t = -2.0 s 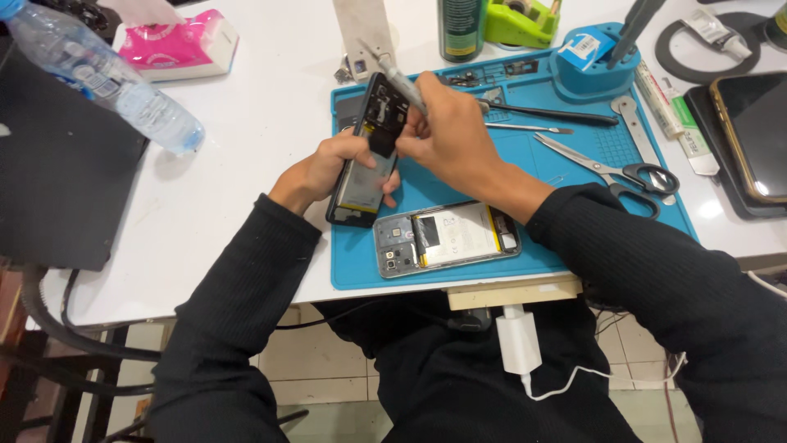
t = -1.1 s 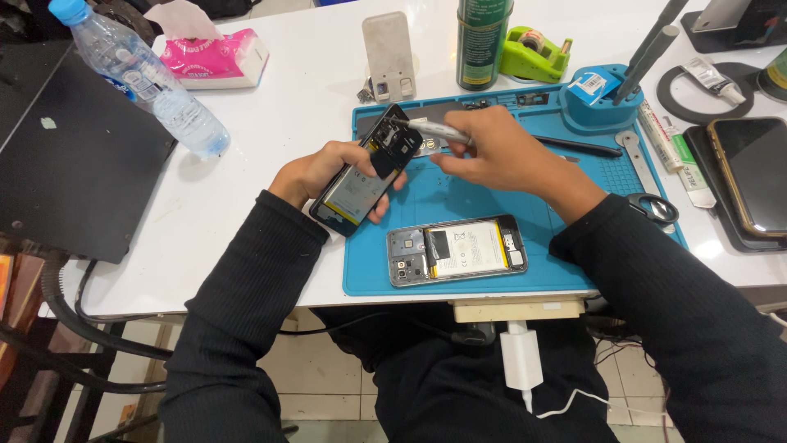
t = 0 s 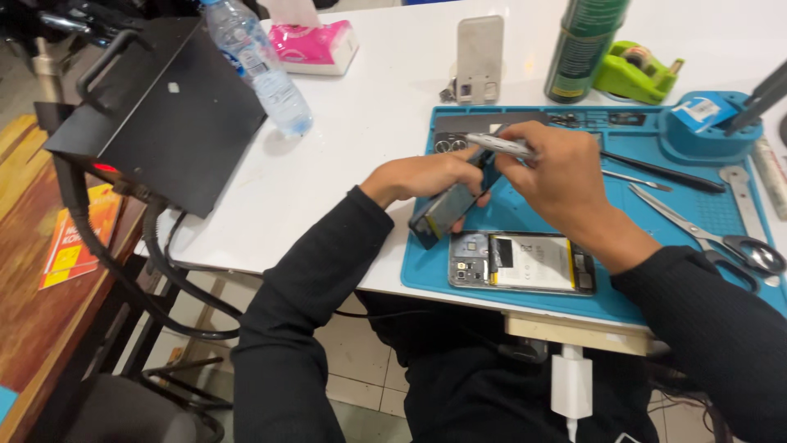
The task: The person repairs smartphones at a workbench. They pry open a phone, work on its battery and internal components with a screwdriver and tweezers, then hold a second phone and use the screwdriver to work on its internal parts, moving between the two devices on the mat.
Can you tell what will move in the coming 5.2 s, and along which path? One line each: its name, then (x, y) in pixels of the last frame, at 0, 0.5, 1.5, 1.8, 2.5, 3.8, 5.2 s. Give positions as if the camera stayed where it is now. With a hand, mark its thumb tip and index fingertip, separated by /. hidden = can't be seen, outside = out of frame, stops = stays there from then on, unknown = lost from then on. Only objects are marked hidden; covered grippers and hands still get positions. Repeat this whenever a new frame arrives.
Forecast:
black smartphone with exposed battery: (455, 194) (459, 197) (447, 182) (449, 185) (468, 176) (458, 147) (454, 147)
silver precision screwdriver: (499, 145) (510, 142) (492, 163) (492, 160) (498, 148) (527, 123) (511, 136)
left hand: (475, 188)/(496, 163) (481, 189)/(513, 159) (460, 186)/(493, 168) (470, 187)/(498, 165) (478, 180)/(493, 164) (450, 161)/(493, 89) (455, 151)/(486, 86)
right hand: (501, 154)/(506, 134) (504, 154)/(517, 140) (489, 167)/(486, 140) (490, 167)/(488, 143) (493, 152)/(490, 134) (524, 131)/(530, 125) (504, 144)/(507, 132)

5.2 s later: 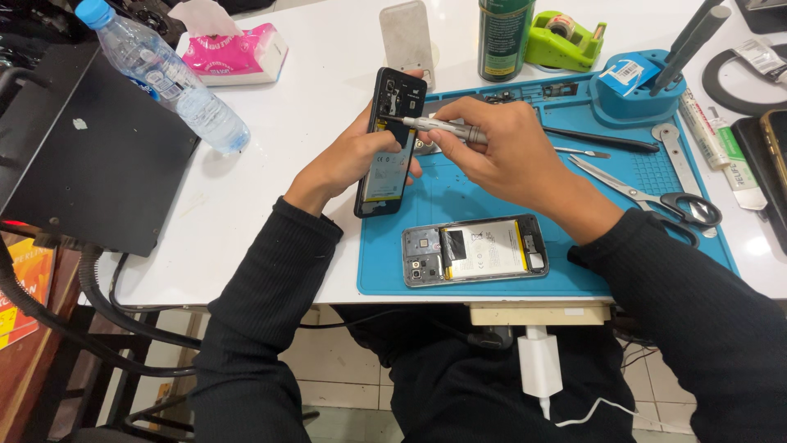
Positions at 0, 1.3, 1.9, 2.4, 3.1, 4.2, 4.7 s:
black smartphone with exposed battery: (391, 144) (384, 161) (398, 168) (419, 165) (359, 124) (362, 128) (373, 138)
silver precision screwdriver: (441, 127) (441, 137) (448, 97) (474, 91) (450, 119) (460, 116) (454, 124)
left hand: (392, 149)/(413, 77) (393, 154)/(415, 103) (411, 167)/(425, 100) (421, 173)/(409, 92) (335, 139)/(384, 27) (349, 144)/(392, 34) (361, 150)/(401, 64)
right hand: (435, 136)/(437, 123) (456, 149)/(457, 129) (420, 148)/(440, 134) (434, 150)/(464, 129) (461, 171)/(466, 148) (458, 122)/(469, 123) (449, 135)/(454, 125)

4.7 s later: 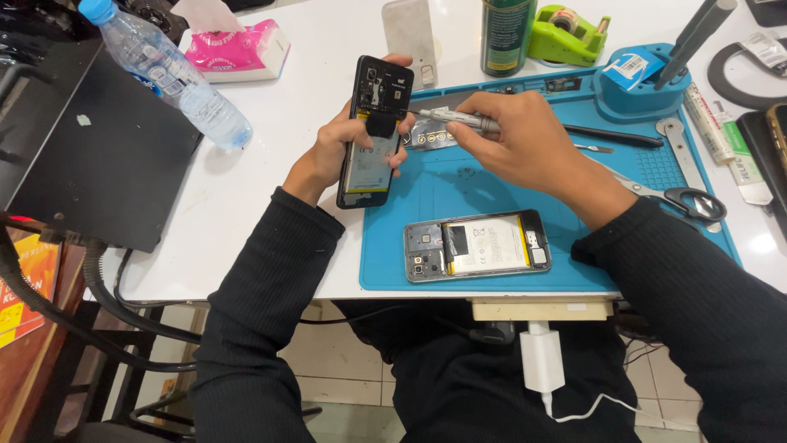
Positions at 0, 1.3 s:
left hand: (363, 145)/(403, 58) (374, 151)/(411, 74)

